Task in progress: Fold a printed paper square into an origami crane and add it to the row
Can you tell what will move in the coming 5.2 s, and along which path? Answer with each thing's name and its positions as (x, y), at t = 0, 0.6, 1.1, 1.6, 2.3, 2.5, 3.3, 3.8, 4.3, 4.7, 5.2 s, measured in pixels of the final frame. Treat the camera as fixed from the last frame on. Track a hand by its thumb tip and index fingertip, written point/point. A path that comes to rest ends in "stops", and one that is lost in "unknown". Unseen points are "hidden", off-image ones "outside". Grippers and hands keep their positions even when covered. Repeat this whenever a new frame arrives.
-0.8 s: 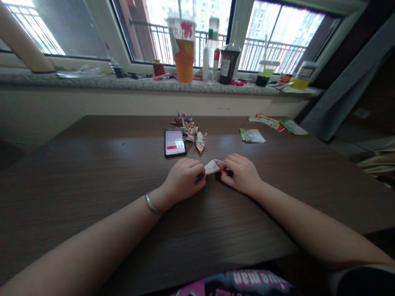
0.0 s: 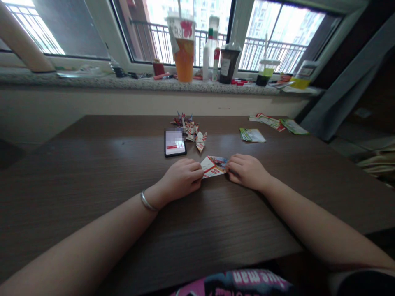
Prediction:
colorful printed paper square: (214, 166) (213, 169) (214, 171) (214, 176) stops
left hand: (201, 177)/(199, 180) (201, 185)/(212, 183) (205, 190)/(220, 186) (208, 198)/(217, 174) (209, 193)/(214, 172) (208, 193)/(213, 173) (208, 190)/(210, 162) (199, 165)/(202, 158) (202, 179)/(207, 177) (201, 183)/(215, 180) (195, 181)/(201, 178)
right hand: (228, 172)/(227, 172) (229, 173)/(226, 174) (230, 171)/(226, 172) (221, 177)/(217, 166) (230, 160)/(228, 171) (226, 171)/(230, 175) (223, 188)/(213, 172) (224, 187)/(213, 171) (224, 187)/(214, 170) (225, 186)/(214, 178) (233, 188)/(219, 177)

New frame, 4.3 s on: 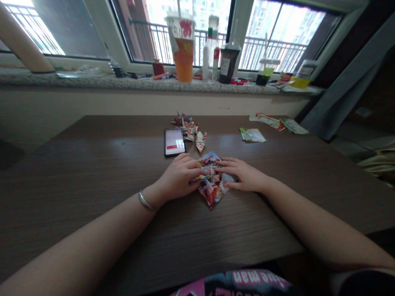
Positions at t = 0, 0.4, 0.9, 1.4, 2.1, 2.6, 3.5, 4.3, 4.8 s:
colorful printed paper square: (212, 177) (212, 177) (211, 176) (211, 175) (210, 166) (210, 165) (210, 165) (211, 165) (211, 168)
left hand: (202, 179)/(207, 177) (201, 183)/(215, 180) (195, 181)/(201, 178) (185, 180)/(185, 181) (198, 171)/(187, 172) (197, 169)/(187, 170) (192, 167)/(190, 166) (196, 177)/(207, 177) (202, 184)/(212, 183)
right hand: (224, 187)/(214, 170) (226, 186)/(214, 178) (233, 188)/(219, 177) (233, 182)/(224, 179) (229, 171)/(225, 163) (223, 170)/(222, 158) (228, 169)/(225, 161) (228, 174)/(224, 176) (225, 183)/(220, 182)

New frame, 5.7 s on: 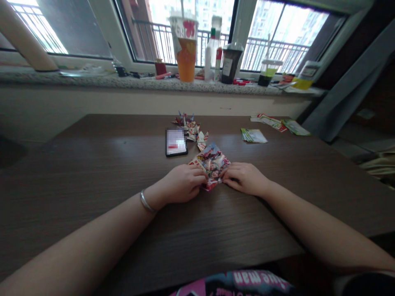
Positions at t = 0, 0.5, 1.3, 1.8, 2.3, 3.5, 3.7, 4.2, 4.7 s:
left hand: (199, 186)/(206, 186) (210, 191)/(202, 187) (205, 174)/(200, 181) (201, 170)/(199, 177) (199, 175)/(194, 178) (197, 175)/(196, 171) (198, 174)/(202, 170) (201, 178)/(204, 179) (204, 181)/(206, 178)
right hand: (224, 181)/(224, 183) (222, 181)/(222, 182) (222, 181)/(219, 179) (221, 182)/(216, 180) (222, 181)/(216, 181) (221, 181)/(217, 181) (222, 180)/(219, 180) (221, 179)/(216, 179) (222, 179)/(215, 178)

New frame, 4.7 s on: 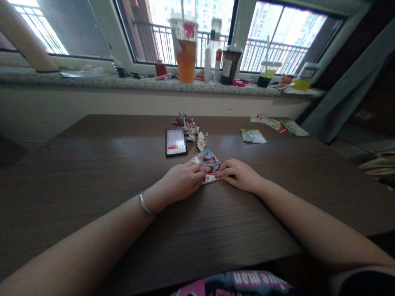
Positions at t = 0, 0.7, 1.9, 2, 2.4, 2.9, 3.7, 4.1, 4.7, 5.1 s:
left hand: (203, 180)/(206, 178) (201, 182)/(215, 177) (200, 193)/(216, 184) (199, 192)/(217, 182) (200, 192)/(216, 182) (199, 192)/(216, 183) (197, 192)/(214, 185) (202, 190)/(213, 184) (201, 187)/(214, 183) (194, 186)/(208, 186)
right hand: (221, 179)/(214, 178) (221, 178)/(215, 178) (221, 180)/(214, 179) (220, 182)/(212, 181) (219, 182)/(215, 181) (230, 178)/(228, 179) (241, 175)/(238, 178) (231, 177)/(223, 176) (224, 183)/(217, 183) (224, 182)/(217, 182)

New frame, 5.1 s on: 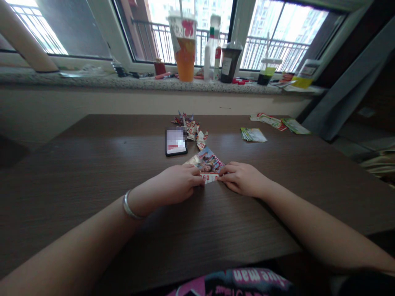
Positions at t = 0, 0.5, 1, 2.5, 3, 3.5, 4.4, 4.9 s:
colorful printed paper square: (207, 166) (207, 167) (206, 167) (207, 168) (212, 171) (219, 184) (217, 175) (217, 171)
left hand: (194, 186)/(208, 185) (187, 186)/(197, 194) (185, 185)/(190, 191) (197, 185)/(207, 182) (204, 188)/(216, 182) (202, 191)/(212, 196) (208, 189)/(217, 180) (203, 183)/(208, 172)
right hand: (224, 182)/(218, 182) (225, 182)/(218, 182) (225, 182)/(218, 182) (235, 173)/(233, 176) (236, 166)/(231, 167) (232, 171)/(224, 168) (228, 185)/(220, 175) (230, 184)/(219, 177)

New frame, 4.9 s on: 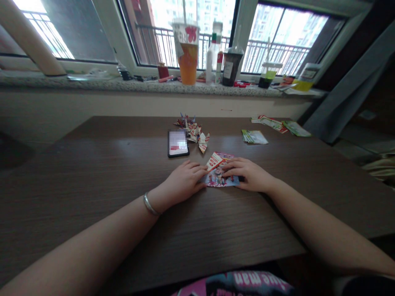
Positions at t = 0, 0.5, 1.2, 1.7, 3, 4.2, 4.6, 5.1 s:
colorful printed paper square: (220, 172) (221, 173) (223, 169) (225, 168) (228, 168) stops
left hand: (206, 183)/(211, 173) (208, 191)/(213, 171) (209, 193)/(214, 172) (208, 193)/(219, 174) (211, 200)/(218, 175) (211, 197)/(221, 178) stops
right hand: (232, 185)/(221, 178) (227, 190)/(221, 185) (230, 173)/(235, 181) (231, 169)/(235, 173) (229, 172)/(232, 174) (229, 168)/(230, 170) stops

